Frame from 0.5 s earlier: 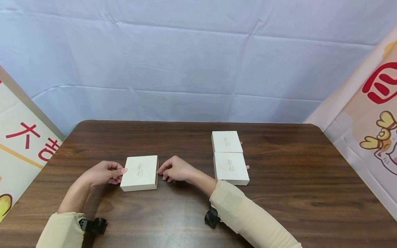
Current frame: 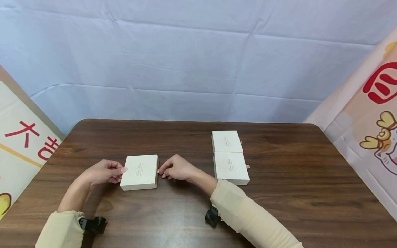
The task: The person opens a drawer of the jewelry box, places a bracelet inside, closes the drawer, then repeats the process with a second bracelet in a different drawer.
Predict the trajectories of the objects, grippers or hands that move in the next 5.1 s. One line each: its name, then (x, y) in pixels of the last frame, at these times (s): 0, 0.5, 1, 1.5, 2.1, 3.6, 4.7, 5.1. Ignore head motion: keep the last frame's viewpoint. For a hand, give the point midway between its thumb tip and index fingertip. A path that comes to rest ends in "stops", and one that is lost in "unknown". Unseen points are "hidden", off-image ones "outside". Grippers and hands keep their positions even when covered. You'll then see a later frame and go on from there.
tan jewelry box drawer with black lining: (157, 172) (159, 171) (161, 171) (162, 171) (165, 171) (169, 171) (172, 171) (172, 171)
right hand: (167, 174) (172, 173) (176, 172) (179, 171) (184, 171) (193, 170) (197, 167) (205, 168)

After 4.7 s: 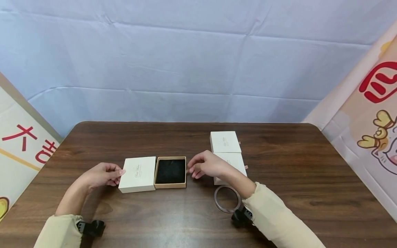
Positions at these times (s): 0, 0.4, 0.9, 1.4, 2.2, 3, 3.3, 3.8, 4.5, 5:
translucent lilac bangle bracelet: (228, 198) (228, 198) (228, 198) (228, 198) (228, 199) (210, 209) (201, 214) (199, 215) (198, 214) (193, 214)
right hand: (196, 168) (204, 169) (213, 171) (226, 176) (242, 187) (223, 193) (213, 195) (206, 199) (207, 200) (203, 202)

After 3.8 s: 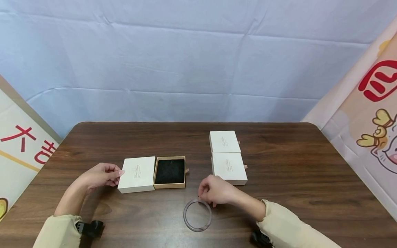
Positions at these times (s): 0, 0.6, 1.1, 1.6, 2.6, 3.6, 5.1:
translucent lilac bangle bracelet: (197, 215) (197, 214) (192, 214) (193, 208) (188, 184) (179, 170) (173, 171)
right hand: (205, 199) (206, 200) (203, 202) (202, 195) (201, 175) (190, 162) (188, 164)

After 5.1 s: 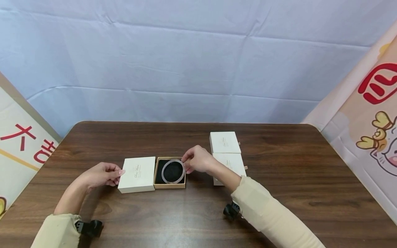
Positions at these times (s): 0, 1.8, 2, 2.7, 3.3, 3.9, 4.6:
right hand: (189, 164) (193, 169) (193, 170) stops

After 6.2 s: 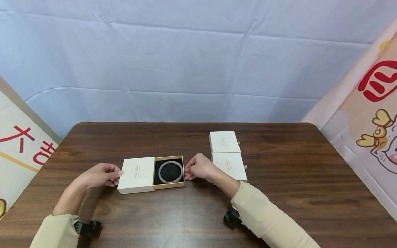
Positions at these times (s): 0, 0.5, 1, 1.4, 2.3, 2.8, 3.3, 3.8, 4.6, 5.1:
tan jewelry box drawer with black lining: (169, 172) (167, 173) (167, 173) (166, 173) (162, 172) (161, 173) (160, 172) (158, 173) (155, 174) (155, 174)
right hand: (191, 172) (189, 173) (189, 172) (187, 171) (180, 172) (177, 172) (175, 172) (171, 174) (163, 178) (162, 178)

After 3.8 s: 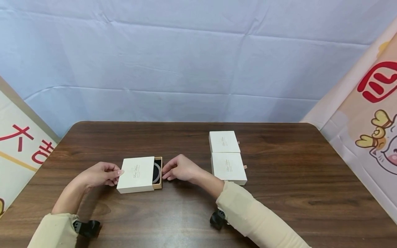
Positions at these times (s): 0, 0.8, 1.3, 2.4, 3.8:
right hand: (171, 174) (163, 178) (162, 177) (189, 156) unknown

